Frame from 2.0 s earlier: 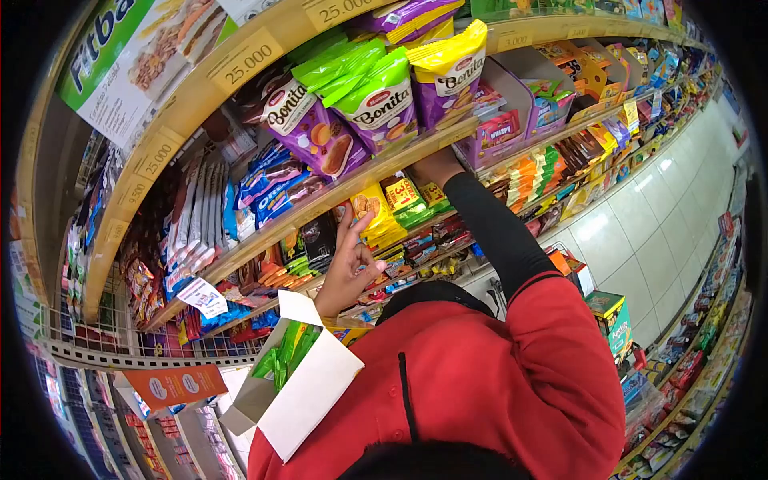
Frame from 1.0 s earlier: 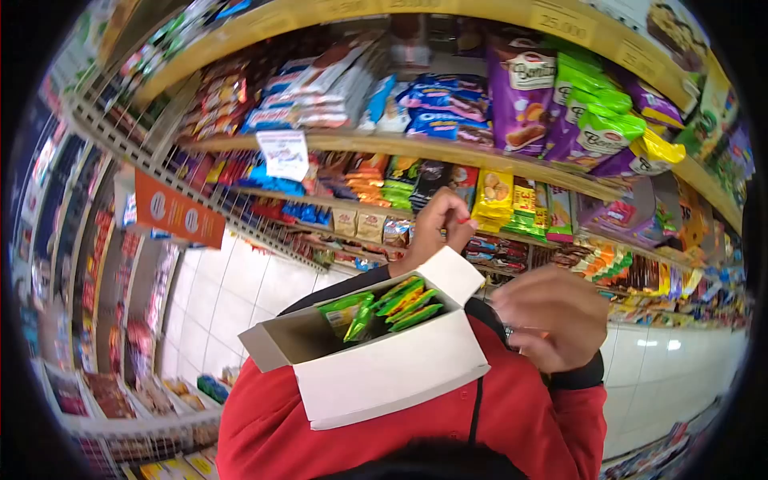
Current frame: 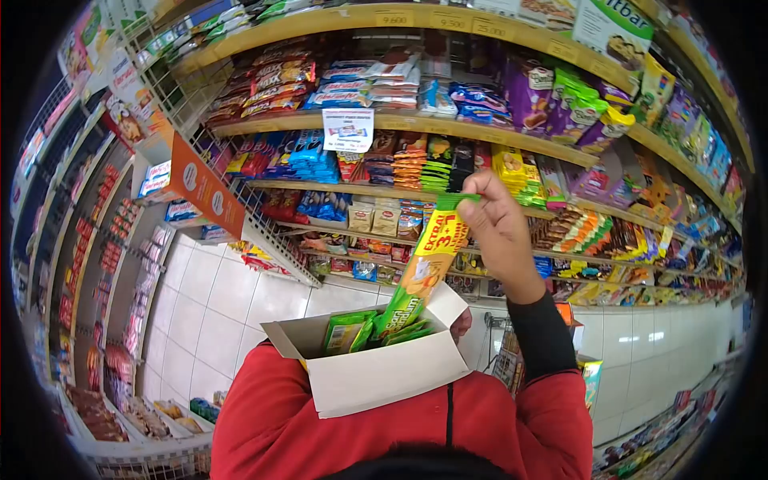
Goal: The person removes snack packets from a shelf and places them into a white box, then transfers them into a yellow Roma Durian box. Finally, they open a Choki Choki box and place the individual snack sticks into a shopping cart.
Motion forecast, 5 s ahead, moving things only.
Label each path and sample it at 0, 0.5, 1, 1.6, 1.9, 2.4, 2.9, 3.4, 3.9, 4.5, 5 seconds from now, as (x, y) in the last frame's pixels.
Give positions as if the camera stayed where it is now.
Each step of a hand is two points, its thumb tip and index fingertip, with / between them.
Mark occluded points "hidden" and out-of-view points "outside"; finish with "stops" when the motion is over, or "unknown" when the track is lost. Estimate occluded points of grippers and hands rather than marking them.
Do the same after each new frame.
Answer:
yellow Roma Durian box with white flaps: (370, 352) (378, 347) (408, 304) (431, 282) (429, 282) (413, 304) (388, 346) (367, 369) (387, 337) (410, 303) (421, 293)
green and orange Sari Gandum packet: (422, 270) (501, 262) (568, 230) (548, 183) (544, 183) (561, 174) hidden hidden hidden hidden hidden
green and brown Sari Gandum packet: hidden hidden hidden hidden hidden hidden hidden (518, 310) (526, 259) (522, 273) (553, 186)
left hand: (448, 307)/(449, 307) (474, 320)/(473, 322) (505, 281)/(502, 291) (514, 256)/(511, 267) (512, 250)/(510, 262) (503, 263)/(500, 270) (476, 284)/(482, 299) (454, 281)/(476, 308) (455, 241)/(501, 268) (504, 244)/(504, 243) (499, 217)/(505, 222)
right hand: (459, 209)/(464, 198) (509, 236)/(503, 169) (590, 260)/(589, 256) (555, 191)/(557, 185) (550, 193)/(549, 192) (550, 189)/(549, 180) (444, 282)/(450, 278) (610, 281)/(604, 272) (570, 229)/(568, 230) (542, 295)/(532, 271) (561, 184)/(560, 172)

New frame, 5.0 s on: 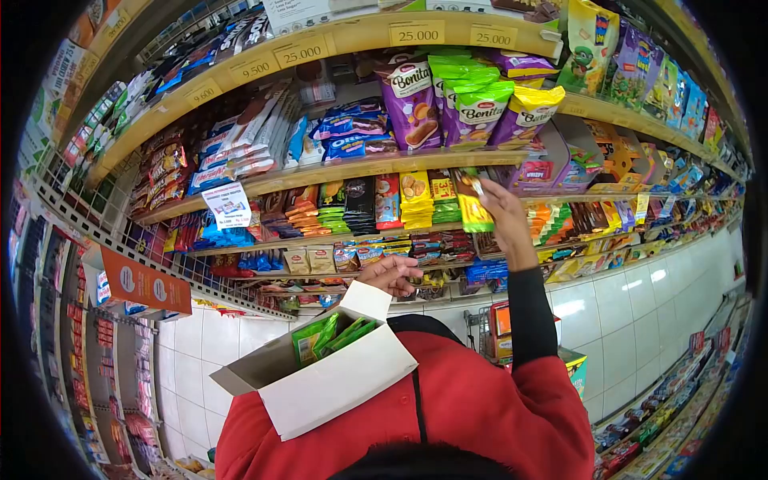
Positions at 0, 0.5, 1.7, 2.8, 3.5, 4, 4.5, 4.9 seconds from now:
yellow Roma Durian box with white flaps: (324, 364) (322, 369) (309, 436) (335, 370) (331, 366) (352, 381) (340, 423) (329, 459)
green and orange Sari Gandum packet: hidden hidden (351, 393) (506, 262) (473, 189) hidden hidden hidden
green and orange Sari Gandum packet: hidden hidden hidden hidden hidden hidden (271, 427) (261, 459)
left hand: (399, 263)/(413, 262) (389, 267)/(403, 265) (349, 342)/(392, 360) (429, 295)/(422, 268) (416, 288)/(417, 276) (423, 318)/(424, 312) (399, 382)/(406, 369) (373, 426)/(381, 408)
right hand: (480, 197)/(480, 179) (449, 175)/(451, 174) (415, 370)/(420, 363) (523, 277)/(519, 262) (473, 188)/(472, 179) (413, 266)/(406, 254) (314, 431)/(287, 415) (294, 477)/(267, 464)

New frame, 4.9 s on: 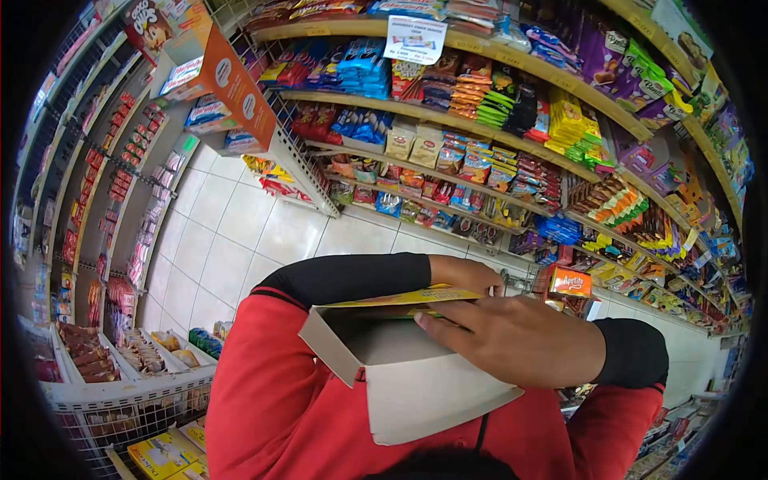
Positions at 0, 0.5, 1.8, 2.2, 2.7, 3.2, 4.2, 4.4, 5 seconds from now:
yellow Roma Durian box with white flaps: (408, 354) (391, 377) (383, 305) (389, 299) (427, 279) (482, 251) (527, 267) (526, 265) (520, 229)
green and orange Sari Gandum packet: (414, 312) (398, 339) (465, 166) (511, 186) (619, 190) (601, 144) hidden hidden hidden
green and brown Sari Gandum packet: hidden hidden (485, 162) (528, 184) (527, 198) (541, 170) (617, 178) (609, 153) (598, 140)
green and orange Sari Gandum packet: hidden hidden hidden hidden hidden hidden (576, 167) (570, 164) (569, 136)
left hand: (489, 313)/(495, 298) (472, 322)/(481, 299) (496, 191)/(507, 193) (527, 229)/(527, 203) (541, 211)/(534, 191) (541, 160)/(549, 164) (582, 168)/(577, 155) (574, 159)/(569, 149) (570, 131)/(568, 118)
right hand: (467, 341)/(429, 319) (488, 384)/(483, 370) (494, 272)/(491, 263) (501, 241)/(544, 204) (615, 201)/(628, 191) (605, 144)/(609, 134) (625, 191)/(623, 175) (623, 150)/(620, 140) (599, 117)/(597, 114)

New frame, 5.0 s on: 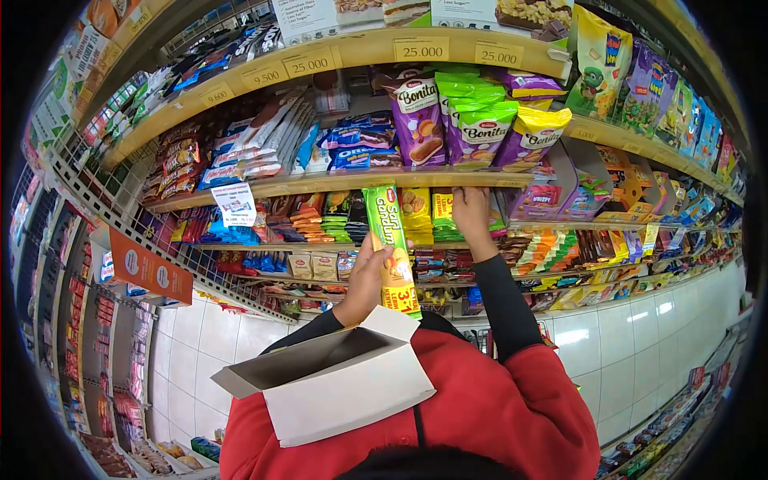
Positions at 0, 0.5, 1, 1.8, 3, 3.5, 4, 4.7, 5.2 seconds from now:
yellow Roma Durian box with white flaps: (332, 378) (335, 366) (338, 349) (338, 307) (343, 305) (328, 314) (332, 352) (349, 376) (306, 405)
green and orange Sari Gandum packet: (392, 251) (419, 248) (503, 246) (477, 208) hidden hidden hidden hidden hidden
bunch of green and white Oat Gandum Kurma packets: (593, 188) (593, 188) (593, 188) (593, 188) (593, 188) (593, 188) (583, 189) (638, 220) (392, 299)
left hand: (388, 247)/(391, 227) (424, 256)/(418, 229) (406, 232)/(398, 206) (412, 207)/(412, 193) (415, 202)/(414, 188) (394, 203)/(388, 179) (396, 235)/(389, 209) (426, 265)/(424, 239) (390, 295)/(419, 277)
right hand: (455, 186)/(456, 181) (460, 259)/(461, 240) (520, 271)/(522, 251) (474, 202)/(473, 186) (456, 199)/(457, 182) (603, 205)/(607, 184) (588, 184)/(576, 173) (668, 251)/(670, 228) (437, 355)/(426, 338)

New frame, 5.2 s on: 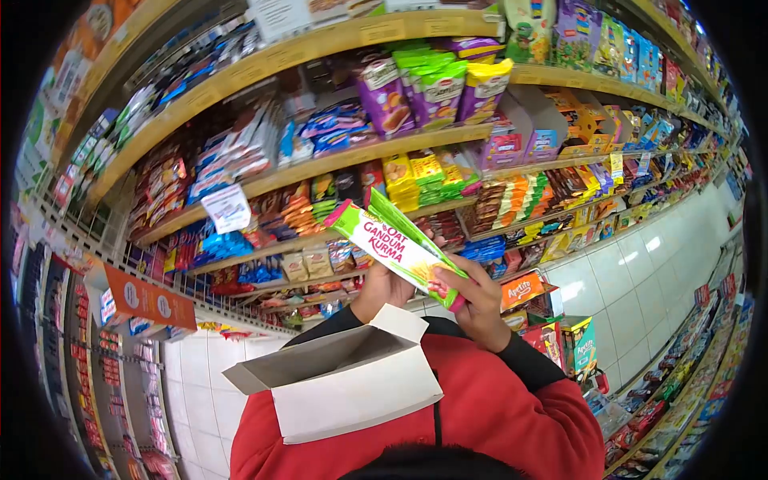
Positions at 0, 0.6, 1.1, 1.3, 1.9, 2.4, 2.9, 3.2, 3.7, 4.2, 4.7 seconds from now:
yellow Roma Durian box with white flaps: (342, 376) (290, 434) (290, 422) (301, 405) (366, 327) (340, 297) (324, 267) (330, 268) (336, 270) stops
bunch of green and white Oat Gandum Kurma packets: (397, 250) (324, 338) (349, 316) (374, 305) (491, 218) (476, 180) (468, 165) (465, 162) hidden hidden hidden
left hand: (396, 242)/(416, 223) (293, 311)/(332, 289) (359, 337)/(359, 295) (376, 309)/(366, 273) (421, 207)/(395, 181) (402, 189)/(391, 161) (407, 188)/(398, 163) (404, 189)/(398, 162) (402, 188)/(389, 162) (401, 187)/(392, 167) (394, 184)/(386, 162)
right hand: (452, 290)/(439, 270) (387, 362)/(363, 352) (368, 369)/(375, 322) (391, 352)/(396, 314) (506, 259)/(501, 248) (491, 209)/(495, 204) (476, 169)/(487, 177) (477, 172)/(483, 182) (443, 158)/(440, 152) stops

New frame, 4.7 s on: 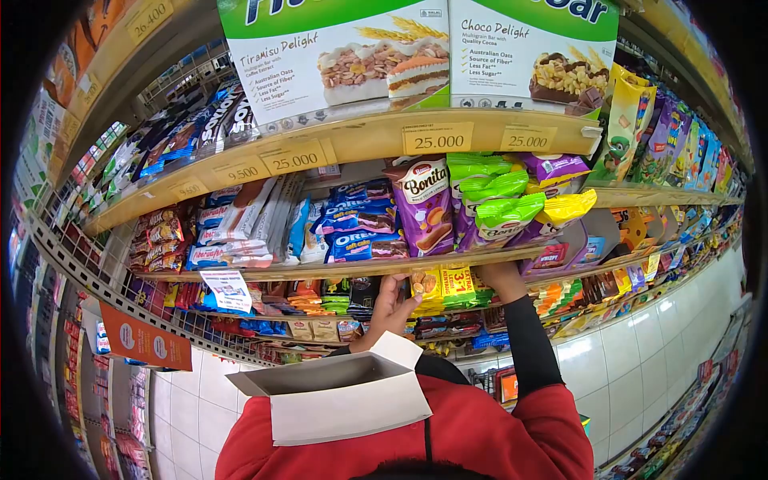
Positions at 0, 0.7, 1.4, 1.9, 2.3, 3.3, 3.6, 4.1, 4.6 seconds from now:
yellow Roma Durian box with white flaps: (340, 389) (331, 448) (231, 459) (228, 465) (221, 479) outside outside outside outside
left hand: (418, 300)/(413, 271) (379, 357)/(373, 348) outside outside outside/(208, 477) outside outside outside outside
right hand: (475, 263)/(474, 252) (396, 441)/(373, 421) outside/(272, 466) outside outside outside outside outside outside

